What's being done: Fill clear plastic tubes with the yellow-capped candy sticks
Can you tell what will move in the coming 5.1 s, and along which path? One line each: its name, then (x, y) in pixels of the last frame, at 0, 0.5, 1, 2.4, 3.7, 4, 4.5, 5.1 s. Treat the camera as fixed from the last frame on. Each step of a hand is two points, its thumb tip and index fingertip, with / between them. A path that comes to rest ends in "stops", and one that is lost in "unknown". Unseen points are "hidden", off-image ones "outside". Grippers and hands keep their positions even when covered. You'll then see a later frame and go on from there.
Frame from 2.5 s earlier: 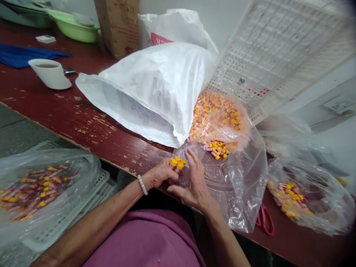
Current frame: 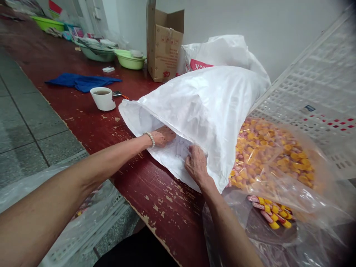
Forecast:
bunch of clear plastic tubes: hidden (156, 144) (170, 163) (196, 212) (211, 229) (214, 229) (219, 230) (219, 226)
yellow-capped candy stick: hidden hidden hidden hidden (226, 224) (234, 228) (233, 230) hidden
yellow-capped candy stick: hidden hidden hidden hidden hidden hidden outside (227, 229)
left hand: (168, 141)/(173, 140) (165, 149)/(165, 145) (178, 175)/(180, 158) (206, 230)/(202, 214) (225, 257)/(221, 239) (229, 258)/(224, 239) (225, 254)/(226, 243) (229, 255)/(223, 236)
right hand: (190, 155)/(187, 148) (181, 151)/(177, 147) (169, 167)/(168, 158) (212, 225)/(206, 190) (245, 256)/(231, 227) (264, 215)/(263, 211) outside/(255, 253) (261, 239)/(251, 214)

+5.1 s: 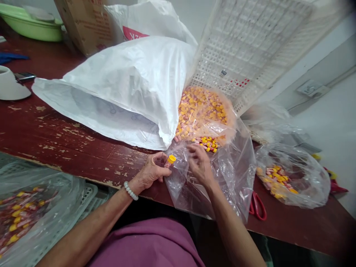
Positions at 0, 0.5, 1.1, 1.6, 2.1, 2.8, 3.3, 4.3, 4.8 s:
bunch of clear plastic tubes: (165, 161) (166, 169) (169, 169) (167, 164) (169, 168) (168, 166) (169, 169) (152, 176) (147, 176)
yellow-capped candy stick: (171, 160) (176, 172) hidden hidden hidden hidden hidden hidden hidden
yellow-capped candy stick: hidden (192, 151) (170, 166) hidden hidden hidden hidden hidden hidden
left hand: (172, 173)/(169, 166) (170, 179)/(172, 171) (174, 180)/(173, 174) (170, 176)/(169, 169) (173, 177)/(175, 172) (171, 175)/(172, 175) (169, 178)/(172, 171) (157, 183)/(165, 176) (150, 189)/(161, 180)
right hand: (193, 159)/(187, 148) (195, 152)/(192, 149) (174, 176)/(172, 166) (195, 145)/(196, 143) (174, 168)/(168, 161) (177, 174)/(162, 167) (182, 175)/(170, 163) (153, 198)/(157, 168) (150, 196)/(164, 159)

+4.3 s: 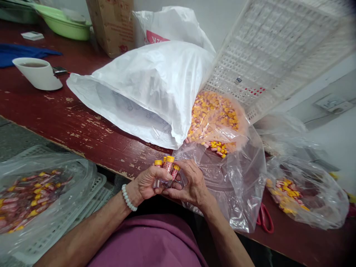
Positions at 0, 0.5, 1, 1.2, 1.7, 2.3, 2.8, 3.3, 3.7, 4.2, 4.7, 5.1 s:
bunch of clear plastic tubes: (166, 171) (163, 170) (143, 166) (139, 165) (135, 165) (102, 179) hidden hidden hidden hidden hidden hidden
bunch of clear plastic tubes: hidden hidden hidden hidden hidden hidden hidden hidden hidden hidden (148, 114) (144, 124)
left hand: (171, 178)/(178, 172) (167, 182)/(176, 175) (148, 168)/(156, 162) (143, 165)/(151, 158) (138, 164)/(143, 159) (109, 187)/(111, 178) unknown
right hand: (165, 192)/(172, 164) (163, 189)/(179, 156) (148, 184)/(158, 151) (143, 181)/(151, 150) (137, 181)/(146, 155) (105, 198)/(102, 163) (140, 136)/(140, 127) (152, 132)/(152, 126) (164, 119)/(166, 113) (165, 111)/(169, 110) (159, 121)/(163, 117) (145, 126)/(147, 120)

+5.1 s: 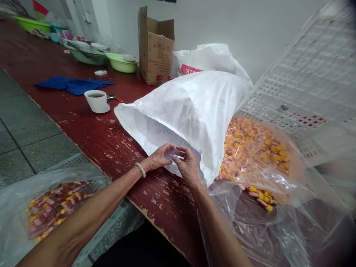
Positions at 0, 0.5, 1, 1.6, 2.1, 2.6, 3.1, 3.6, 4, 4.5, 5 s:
bunch of clear plastic tubes: (172, 154) (158, 149) (171, 164) (184, 190) (200, 209) (207, 218) (206, 209) (212, 216) (209, 216) (203, 204) (211, 212)
yellow-capped candy stick: hidden hidden hidden hidden (238, 206) (220, 214) (215, 207) hidden hidden hidden hidden
yellow-capped candy stick: hidden hidden hidden hidden hidden hidden hidden (230, 220) (214, 219) (206, 205) hidden
left hand: (175, 162)/(176, 153) (167, 153)/(162, 147) (174, 172)/(173, 164) (197, 205)/(197, 180) (210, 232)/(215, 207) (214, 241)/(221, 219) (214, 234)/(215, 210) (218, 242)/(222, 221) (216, 242)/(217, 216) (206, 226)/(208, 201) (213, 233)/(221, 216)
right hand: (173, 156)/(176, 149) (179, 157)/(180, 151) (178, 165)/(177, 156) (259, 196)/(258, 192) (247, 213)/(241, 206) (245, 229)/(235, 218) (255, 205)/(255, 197) (235, 226)/(237, 220) (216, 243)/(216, 225) (250, 194)/(248, 193) (231, 222)/(229, 213)

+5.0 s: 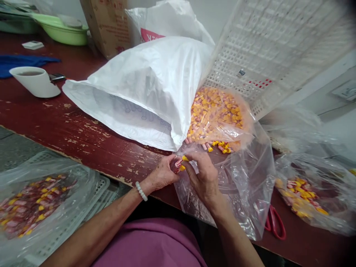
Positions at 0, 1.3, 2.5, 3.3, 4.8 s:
bunch of clear plastic tubes: (177, 164) (171, 168) (181, 170) (167, 164) hidden
left hand: (178, 177)/(184, 165) (178, 179)/(182, 171) (182, 183)/(189, 170) (173, 181)/(178, 170) (17, 180)/outside
right hand: (186, 163)/(184, 157) (166, 184)/(174, 153) (191, 167)/(187, 152) (167, 189)/(179, 152) (170, 121)/(170, 113)

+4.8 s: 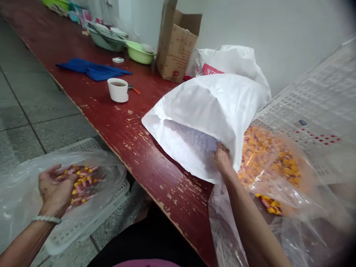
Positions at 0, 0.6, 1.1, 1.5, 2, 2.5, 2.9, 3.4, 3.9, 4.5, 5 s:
bunch of clear plastic tubes: hidden hidden hidden hidden (199, 141) (196, 148) (188, 156) (196, 163) (209, 183) (213, 193) (209, 193)
left hand: (82, 169)/(72, 165) (193, 145)/(198, 142) (201, 148)/(201, 145) (199, 150)/(199, 144) (202, 147)/(200, 136) (205, 151)/(200, 143) (195, 147)/(190, 144) (200, 150)/(193, 150) (211, 183)/(211, 173) (216, 200)/(219, 182) (214, 204)/(218, 188)
right hand: (215, 152)/(215, 143) (200, 163)/(203, 152) (209, 151)/(202, 141) (204, 150)/(199, 145) (198, 147)/(197, 142) (204, 155)/(207, 144) (203, 172)/(205, 166) (197, 170)/(198, 162) (215, 182)/(214, 168) (206, 200)/(228, 181) (218, 194)/(216, 180)

